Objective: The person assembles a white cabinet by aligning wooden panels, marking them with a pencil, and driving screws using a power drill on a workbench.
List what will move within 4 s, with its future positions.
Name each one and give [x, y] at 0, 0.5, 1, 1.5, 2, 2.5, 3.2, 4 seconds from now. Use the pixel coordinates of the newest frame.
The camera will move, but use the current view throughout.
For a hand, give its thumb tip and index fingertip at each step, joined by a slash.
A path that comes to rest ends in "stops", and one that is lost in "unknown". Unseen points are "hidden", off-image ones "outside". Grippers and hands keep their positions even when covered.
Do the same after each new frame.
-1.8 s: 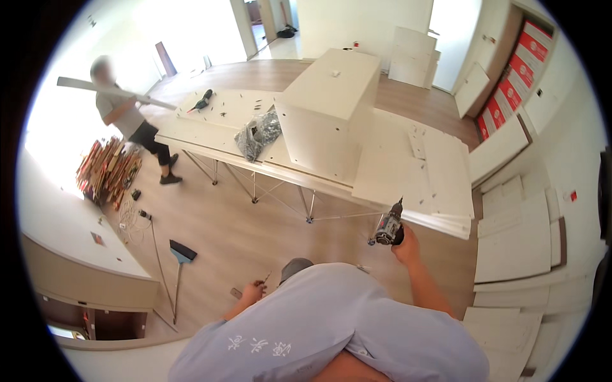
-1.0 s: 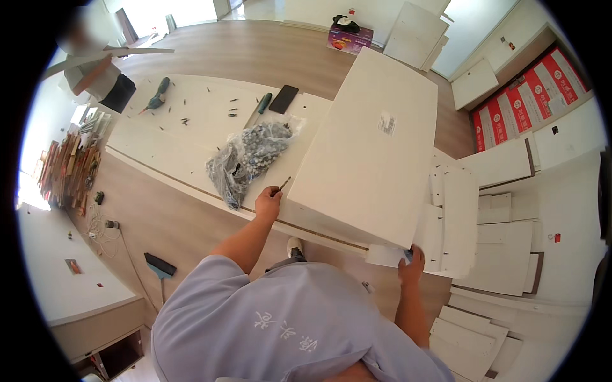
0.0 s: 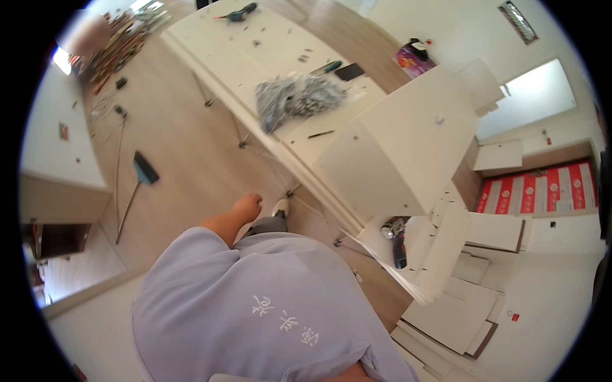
left hand: [260, 208]/[259, 199] [229, 263]/[228, 263] [193, 271]/[195, 270] [200, 274]/[201, 272] [173, 240]/[173, 239] [186, 215]/[185, 213] [165, 179]/[166, 178] [271, 140]/[276, 143]
right hand: [347, 288]/[351, 281] [352, 293]/[355, 283] [307, 281]/[312, 267] [295, 274]/[299, 261] [294, 243]/[295, 238] [298, 235]/[297, 232] [270, 248]/[272, 246] [328, 253]/[330, 251]

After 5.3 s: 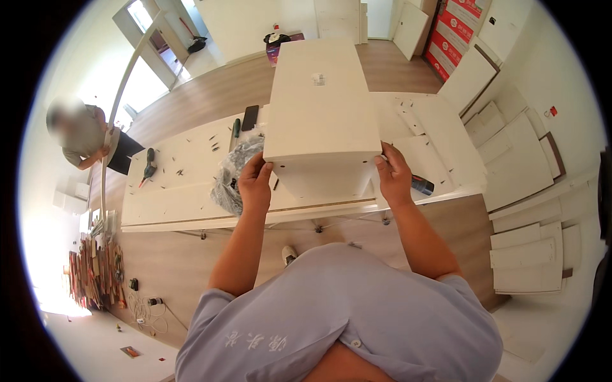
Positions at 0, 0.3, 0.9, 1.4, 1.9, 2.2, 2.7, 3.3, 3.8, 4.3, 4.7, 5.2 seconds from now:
left hand: [268, 164]/[265, 153] [265, 164]/[262, 157] [261, 165]/[259, 159] [249, 150]/[262, 148] [258, 157]/[269, 153] [278, 169]/[281, 160] [297, 173]/[295, 170] [281, 198]/[284, 194] [246, 274]/[247, 274] [266, 222]/[276, 208] [282, 210]/[291, 171] [270, 249]/[273, 246]
right hand: [376, 157]/[380, 142] [374, 158]/[378, 145] [373, 167]/[376, 152] [370, 257]/[370, 253] [401, 274]/[402, 270] [397, 263]/[397, 260] [411, 168]/[408, 161] [329, 117]/[327, 99] [341, 112]/[344, 103] stops

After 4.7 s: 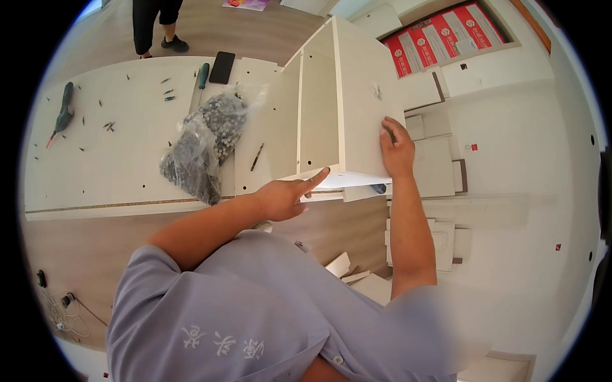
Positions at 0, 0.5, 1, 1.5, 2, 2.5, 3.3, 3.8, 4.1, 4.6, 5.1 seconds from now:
left hand: [305, 210]/[324, 170] [226, 233]/[224, 228] [174, 232]/[174, 232] [196, 228]/[195, 228] [177, 240]/[178, 239] [189, 228]/[189, 228] [223, 210]/[222, 205] [299, 163]/[297, 149] [317, 141]/[315, 140] [307, 155]/[297, 140] [319, 154]/[313, 140]
right hand: [384, 131]/[385, 122] [383, 131]/[384, 123] [384, 130]/[385, 123] [384, 133]/[384, 126] [382, 131]/[382, 123] [382, 131]/[382, 123] [379, 132]/[379, 125] [390, 166]/[396, 154] [393, 172]/[393, 158] [387, 174]/[392, 161] [394, 173]/[398, 162]

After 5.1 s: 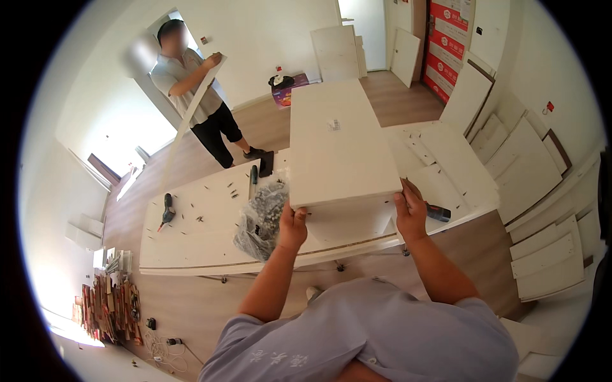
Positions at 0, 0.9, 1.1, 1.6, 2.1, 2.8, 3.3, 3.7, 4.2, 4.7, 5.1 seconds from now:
left hand: [303, 206]/[302, 196] [292, 200]/[295, 193] [290, 199]/[293, 194] [293, 208]/[293, 196] [291, 210]/[295, 206] [262, 197]/[279, 190] [276, 190]/[278, 185] [271, 193]/[277, 187] [265, 195]/[275, 186] [269, 197]/[275, 186] [269, 200]/[277, 191]
right hand: [396, 194]/[401, 179] [392, 186]/[393, 176] [394, 187]/[393, 179] [412, 230]/[408, 228] [399, 242]/[396, 239] [387, 219]/[394, 194] [381, 228]/[388, 198] [381, 235]/[384, 211] [380, 268]/[376, 263] [367, 260]/[363, 254] [371, 271]/[368, 267]

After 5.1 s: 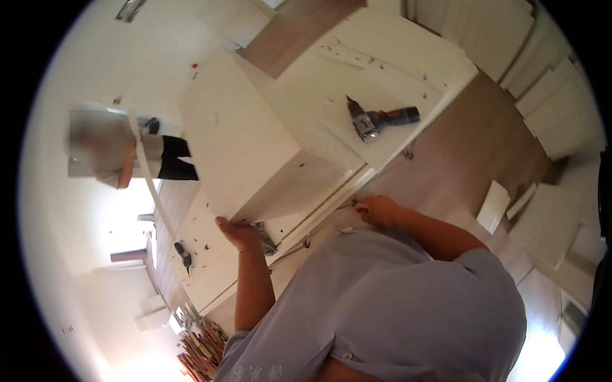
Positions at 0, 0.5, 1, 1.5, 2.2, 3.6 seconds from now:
left hand: [215, 219]/[223, 200] [226, 212]/[231, 199] [231, 212]/[246, 204] [258, 236]/[263, 232] [236, 270]/[230, 268] [250, 270]/[236, 265]
right hand: [362, 215]/[358, 211] [359, 207]/[356, 201] [356, 161]/[351, 159] [297, 152]/[282, 149] [257, 128]/[256, 109] [269, 116]/[273, 96]

